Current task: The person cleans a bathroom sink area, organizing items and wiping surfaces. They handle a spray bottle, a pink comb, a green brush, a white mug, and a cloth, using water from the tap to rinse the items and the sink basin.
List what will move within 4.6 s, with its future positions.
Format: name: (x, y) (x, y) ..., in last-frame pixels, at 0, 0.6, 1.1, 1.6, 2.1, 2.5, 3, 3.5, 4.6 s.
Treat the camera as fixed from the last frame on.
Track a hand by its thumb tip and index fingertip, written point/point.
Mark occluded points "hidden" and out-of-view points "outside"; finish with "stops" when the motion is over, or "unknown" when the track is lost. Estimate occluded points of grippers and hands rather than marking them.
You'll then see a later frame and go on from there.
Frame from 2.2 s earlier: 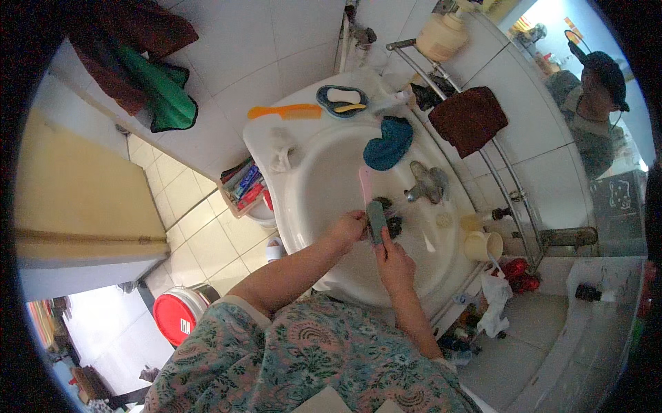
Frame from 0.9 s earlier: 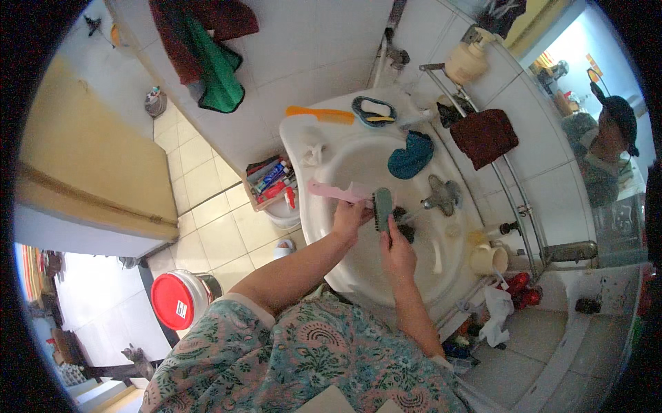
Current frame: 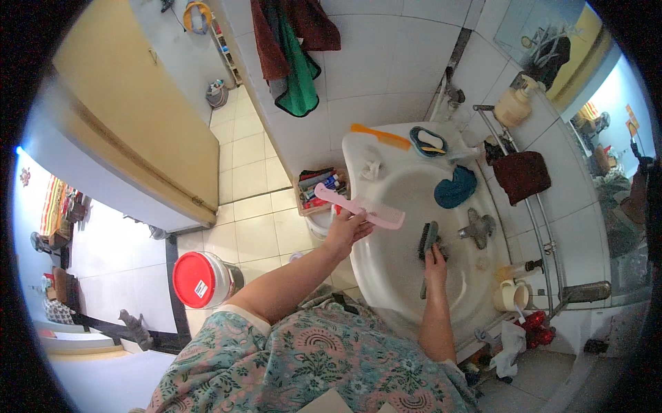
pink comb: (359, 209) (274, 183) (209, 185) (182, 190) (176, 193) (175, 194) (183, 184) (182, 187) (200, 179)
green scrub brush: (428, 254) (295, 188) (239, 153) (200, 170) (205, 148) (180, 176) (196, 161) (207, 162) (205, 144)
left hand: (363, 213)/(365, 210) (284, 188)/(286, 181) (212, 185)/(217, 182) (191, 176)/(193, 174) (179, 187)/(182, 185) (181, 188)/(186, 184) (184, 183)/(190, 179) (184, 181)/(189, 177) (190, 175)/(197, 172)
right hand: (429, 249)/(434, 240) (305, 203)/(299, 183) (241, 160)/(244, 147) (204, 178)/(205, 166) (204, 150)/(205, 143) (191, 181)/(179, 174) (205, 165)/(197, 156) (214, 167)/(209, 157) (202, 155)/(205, 143)

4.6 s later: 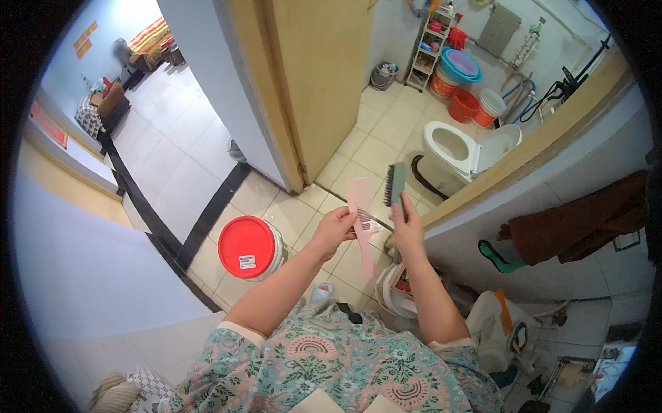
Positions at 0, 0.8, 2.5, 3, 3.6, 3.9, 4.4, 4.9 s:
pink comb: (362, 227) (395, 282) hidden hidden hidden hidden (424, 281) (424, 281)
green scrub brush: (398, 198) (406, 309) (448, 330) (458, 344) (450, 335) (443, 323) (442, 320) (457, 335)
steel wool scrubber: (451, 395) (451, 395) (446, 386) (445, 377) (449, 388) stops
white cloth: (483, 334) (483, 334) (483, 334) (483, 334) (483, 334) (485, 338) (466, 384) (454, 380)
left hand: (356, 214)/(363, 213) (408, 282)/(409, 280) (439, 348)/(440, 339) (449, 359)/(449, 349) (442, 349)/(443, 339) (435, 338)/(437, 330) (435, 334)/(437, 327) (452, 347)/(453, 339)
right hand: (387, 211)/(396, 194) (396, 314)/(410, 306) (441, 385)/(452, 383) (454, 382)/(458, 376) (473, 337)/(492, 329) (497, 341)/(494, 336) (474, 387)/(479, 380) (462, 372)/(460, 363)

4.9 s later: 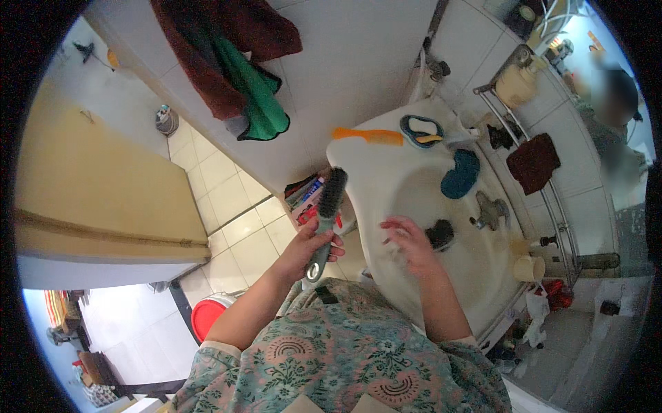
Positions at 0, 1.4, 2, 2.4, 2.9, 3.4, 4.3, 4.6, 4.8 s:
green scrub brush: (326, 217) (257, 219) (310, 216) (425, 240) (292, 213) (215, 220) (195, 178) (161, 165) (149, 152)
white cloth: (397, 242) (267, 230) (246, 226) (257, 233) (260, 263) (202, 254) (180, 209) (149, 199) (133, 183)
left hand: (332, 231)/(333, 221) (253, 237)/(235, 203) (245, 232)/(245, 216) (250, 226)/(264, 212) (269, 247)/(277, 228) (210, 254)/(209, 238) (185, 207)/(190, 200) (153, 193)/(160, 185) (135, 173)/(142, 168)
right hand: (390, 230)/(386, 222) (268, 201)/(270, 198) (323, 209)/(319, 199) (456, 233)/(446, 222) (299, 194)/(289, 189) (224, 210)/(232, 184) (202, 157)/(209, 153) (166, 142)/(171, 140) (161, 129)/(166, 127)

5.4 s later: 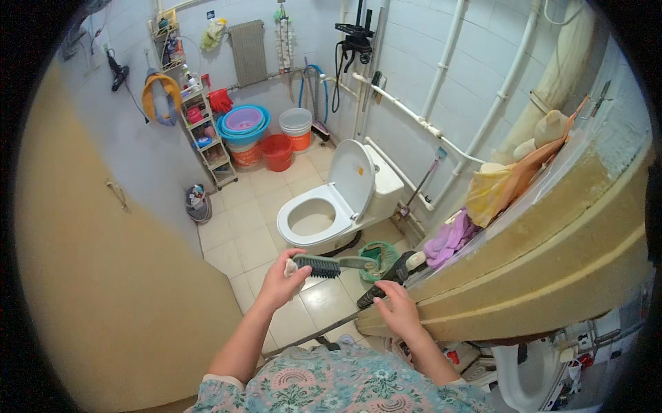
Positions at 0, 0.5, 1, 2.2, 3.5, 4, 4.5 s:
green scrub brush: (335, 264) (391, 180) (408, 143) (412, 96) (416, 110) stops
white cloth: (291, 268) (380, 171) (401, 133) (409, 93) (403, 204) (335, 381) outside
left hand: (308, 270)/(303, 255) (388, 182)/(387, 166) (404, 143)/(408, 132) (410, 95)/(416, 90) (390, 219)/(418, 229) (356, 381)/(355, 389) outside
right hand: (378, 301)/(380, 284) (368, 282)/(369, 270) (387, 245)/(393, 240) (410, 128)/(413, 120) (400, 235)/(411, 230) (312, 387)/(325, 395) outside

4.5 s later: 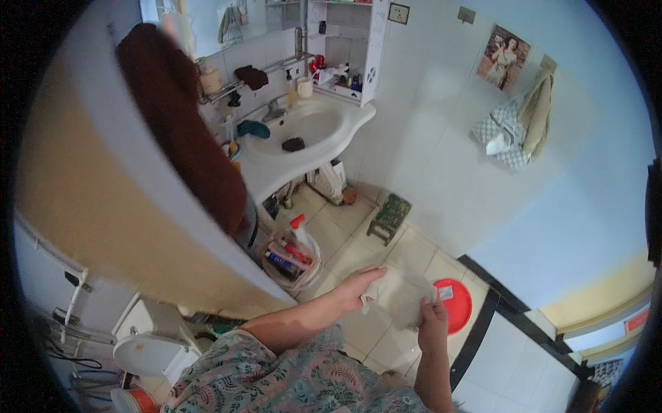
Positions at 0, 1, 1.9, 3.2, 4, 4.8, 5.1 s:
white cloth: (399, 296) (294, 168) (261, 175) stops
orange comb: hidden (248, 159) (234, 190) (286, 159) (289, 235) stops
left hand: (383, 271)/(390, 272) (288, 155)/(286, 155) (241, 200)/(230, 201) (301, 169)/(296, 172) (279, 237)/(265, 242) (237, 161)/(216, 155) (239, 161)/(213, 160)
right hand: (424, 299)/(420, 291) (381, 162)/(376, 162) (310, 150)/(305, 154) (282, 132)/(277, 139) (290, 141)/(286, 145) (308, 129)/(305, 133) (285, 154)/(273, 155)

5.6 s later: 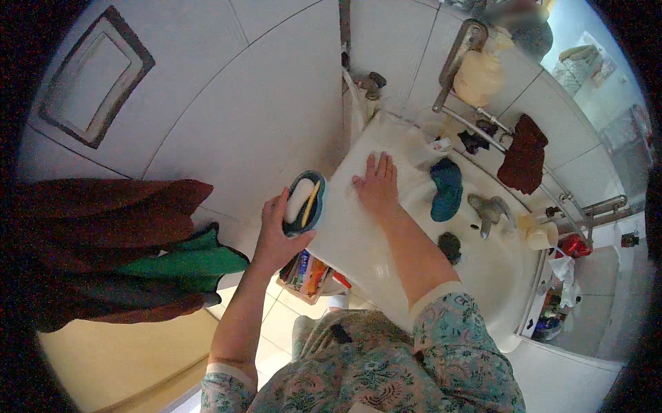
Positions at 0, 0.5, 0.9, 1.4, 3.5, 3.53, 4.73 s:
white cloth: (373, 162) (365, 256) (433, 314) (499, 241) (182, 377) (180, 381) outside
blue soap dish with soap: (304, 203) (368, 179) (377, 178) (377, 178) hidden hidden hidden
clear glass mug: (391, 114) (391, 114) (391, 114) (392, 108) outside outside outside
left hand: (311, 233)/(284, 189) (367, 202)/(353, 162) (402, 143)/(371, 102) (393, 123)/(365, 89) outside outside outside
right hand: (358, 178)/(373, 156) (360, 284)/(360, 261) (430, 327)/(436, 314) (499, 245)/(518, 216) (178, 379)/(177, 375) (177, 383)/(175, 380) outside

